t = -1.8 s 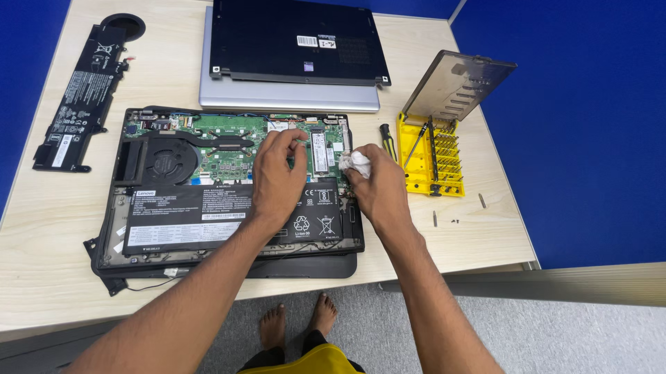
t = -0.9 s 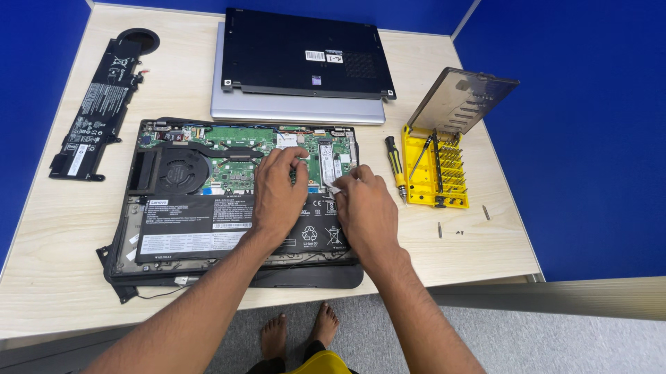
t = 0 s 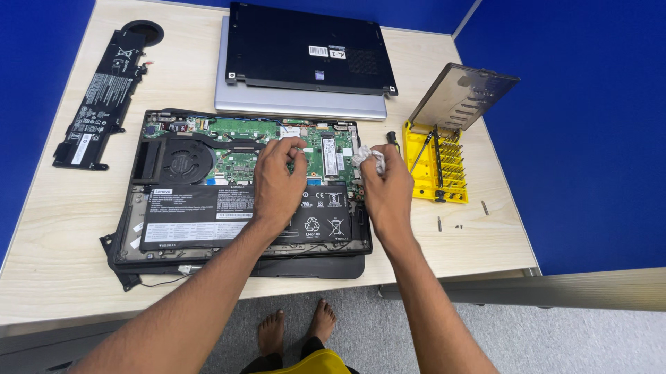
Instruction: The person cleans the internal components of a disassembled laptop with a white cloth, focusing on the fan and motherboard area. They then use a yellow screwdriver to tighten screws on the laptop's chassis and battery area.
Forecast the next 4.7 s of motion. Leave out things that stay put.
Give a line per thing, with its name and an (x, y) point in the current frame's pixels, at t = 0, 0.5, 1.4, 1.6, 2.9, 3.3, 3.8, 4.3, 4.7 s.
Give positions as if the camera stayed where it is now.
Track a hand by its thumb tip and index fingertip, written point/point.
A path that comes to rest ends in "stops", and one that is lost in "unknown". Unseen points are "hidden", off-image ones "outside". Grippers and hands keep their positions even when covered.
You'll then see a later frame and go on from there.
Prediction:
crumpled white cloth: (368, 159) (343, 180) (315, 167) (275, 181) (329, 142) (244, 180) (247, 186) hidden hidden
left hand: (299, 156)/(303, 149) (295, 161)/(299, 150) (237, 165)/(236, 145) (239, 169)/(239, 151) (200, 162)/(212, 148) (203, 163)/(215, 149) (202, 160)/(214, 146) (199, 151)/(209, 144) (201, 152)/(209, 147)
right hand: (368, 159)/(370, 161) (343, 188)/(345, 172) (315, 170)/(316, 157) (276, 186)/(275, 172) (319, 145)/(326, 133) (249, 189)/(237, 171) (262, 196)/(244, 177) (240, 193)/(220, 178) (243, 196)/(222, 177)

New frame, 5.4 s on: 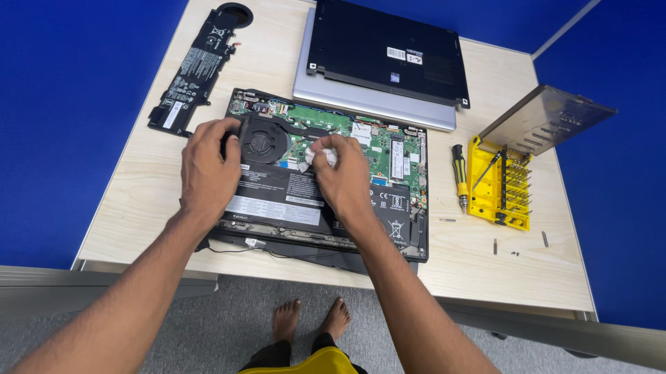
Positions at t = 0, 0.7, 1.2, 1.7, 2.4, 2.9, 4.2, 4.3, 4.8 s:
crumpled white cloth: (323, 157) (285, 161) (275, 164) (281, 164) (311, 152) (331, 143) (286, 170) (288, 168) (354, 140)
right hand: (318, 154)/(318, 148) (285, 165)/(284, 153) (282, 174)/(276, 163) (290, 171)/(284, 158) (293, 177)/(279, 159) (318, 140)/(329, 140) (279, 168)/(275, 159) (284, 168)/(281, 161) (340, 141)/(339, 132)

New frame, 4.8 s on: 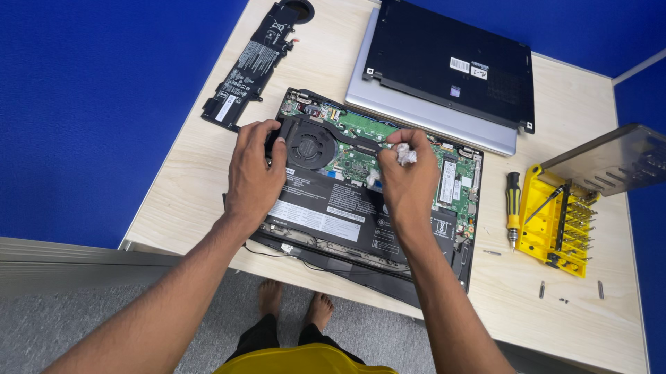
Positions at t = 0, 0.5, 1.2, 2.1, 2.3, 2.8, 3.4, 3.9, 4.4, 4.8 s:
crumpled white cloth: (404, 155) (391, 191) (356, 218) (450, 231) (410, 233) (336, 215) (250, 209) (262, 214) (309, 203) (254, 182)
left hand: (281, 143)/(276, 127) (282, 145)/(277, 129) (278, 146)/(273, 130) (329, 179)/(341, 168) (352, 217)/(364, 204) (278, 246)/(287, 222) (244, 232)/(243, 197) (244, 231)/(235, 192) stops
right hand: (388, 154)/(389, 144) (386, 190)/(399, 175) (364, 233)/(357, 210) (446, 235)/(451, 216) (419, 248)/(414, 230) (340, 229)/(336, 209) (262, 221)/(257, 202) (267, 229)/(262, 209) (301, 194)/(306, 192) (258, 187)/(262, 167)

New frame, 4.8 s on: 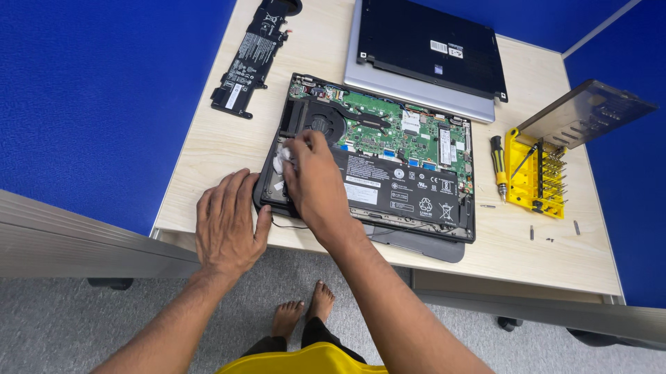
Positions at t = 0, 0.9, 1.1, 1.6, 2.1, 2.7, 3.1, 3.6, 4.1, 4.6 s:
crumpled white cloth: (282, 159) (275, 168) (274, 176) (326, 180) (349, 187) (368, 207) (405, 207) (495, 224) (510, 233) (510, 233)
left hand: (267, 210)/(251, 176) (268, 207)/(246, 178) (268, 208)/(249, 181) (262, 209)/(245, 184) (261, 211)/(245, 185) (306, 206)/(313, 178) (356, 208)/(364, 192) (452, 204)/(461, 192) (442, 192)/(451, 172) (438, 189)/(445, 168)
right hand: (286, 163)/(288, 145) (279, 178)/(278, 161) (278, 186)/(277, 171) (329, 188)/(332, 176) (346, 193)/(353, 182) (368, 215)/(374, 202) (407, 210)/(416, 198) (503, 225)/(511, 217) (509, 195)/(512, 187) (486, 177)/(496, 181)

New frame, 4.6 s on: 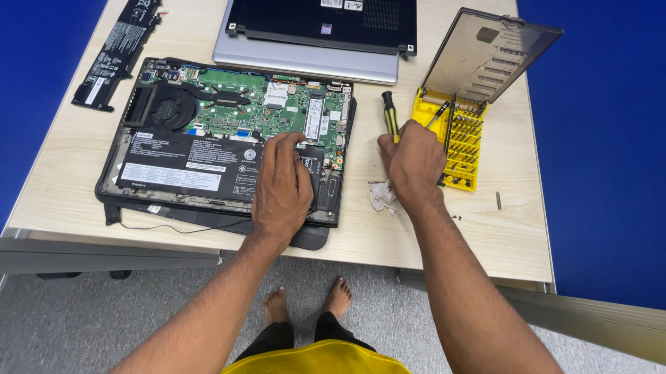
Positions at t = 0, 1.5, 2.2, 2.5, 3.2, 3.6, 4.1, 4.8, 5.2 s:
yellow and black screwdriver: (391, 118) (362, 154) (365, 153) (361, 152) (370, 155) (368, 155) stops
left hand: (295, 160)/(299, 135) (295, 166)/(305, 151) (295, 164)/(305, 151) (291, 170)/(308, 145) (292, 166)/(306, 149) (294, 166)/(308, 151) (292, 170)/(307, 149) (312, 186)/(323, 155) (318, 193)/(326, 152)
right hand: (383, 138)/(402, 142) (341, 165)/(346, 157) (341, 161)/(345, 155) (340, 162)/(349, 159) (349, 164)/(352, 157) stops

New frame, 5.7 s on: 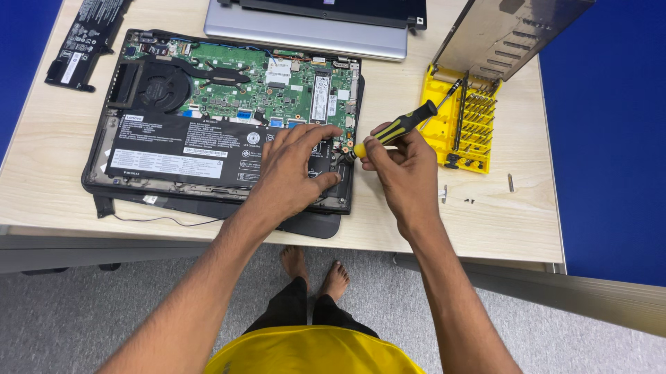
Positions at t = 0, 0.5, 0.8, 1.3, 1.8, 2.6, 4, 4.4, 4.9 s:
yellow and black screwdriver: (393, 130) (376, 128) (373, 126) (361, 122) (357, 125) (376, 120) (350, 126) (348, 129) (356, 125)
left hand: (338, 186)/(338, 136) (340, 185)/(339, 133) (339, 184)/(340, 133) (341, 186)/(339, 131) (341, 186)/(338, 132) (337, 183)/(336, 132) (339, 184)/(337, 132) (348, 168)/(341, 144) (347, 168)/(339, 151)
right hand: (369, 141)/(372, 133) (354, 143)/(361, 134) (351, 143)/(358, 132) (363, 136)/(385, 82) (353, 130)/(377, 83) (376, 122)/(410, 79) (345, 126)/(368, 80) (340, 122)/(366, 93) (345, 117)/(371, 99)

